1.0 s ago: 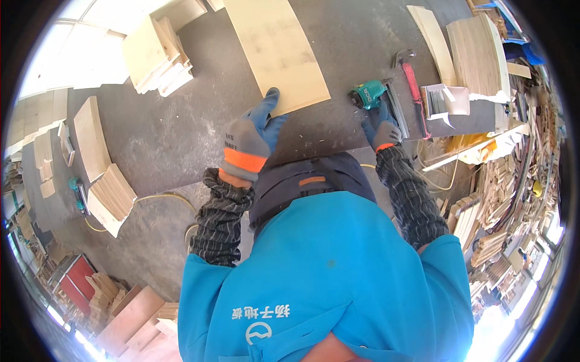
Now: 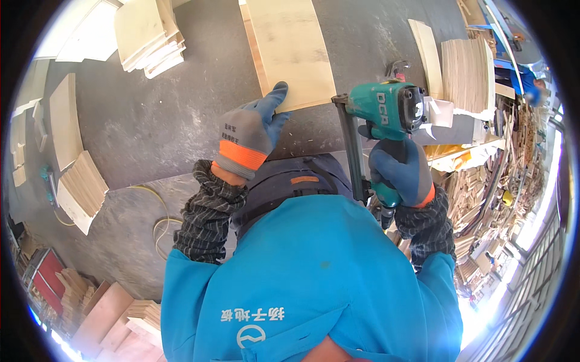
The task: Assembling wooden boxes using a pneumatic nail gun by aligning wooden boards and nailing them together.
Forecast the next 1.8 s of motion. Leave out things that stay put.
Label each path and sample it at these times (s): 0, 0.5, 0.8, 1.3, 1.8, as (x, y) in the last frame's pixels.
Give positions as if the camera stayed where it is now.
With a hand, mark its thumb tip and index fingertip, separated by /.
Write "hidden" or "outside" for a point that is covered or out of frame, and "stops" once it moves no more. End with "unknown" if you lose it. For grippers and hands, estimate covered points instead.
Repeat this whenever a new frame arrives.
teal pneumatic nail gun: (381, 127) (379, 125) (385, 124) (358, 132) (339, 126)
right hand: (376, 155)/(371, 149) (376, 154)/(365, 132) (383, 153)/(371, 134) (358, 165)/(347, 139) (338, 161)/(328, 142)

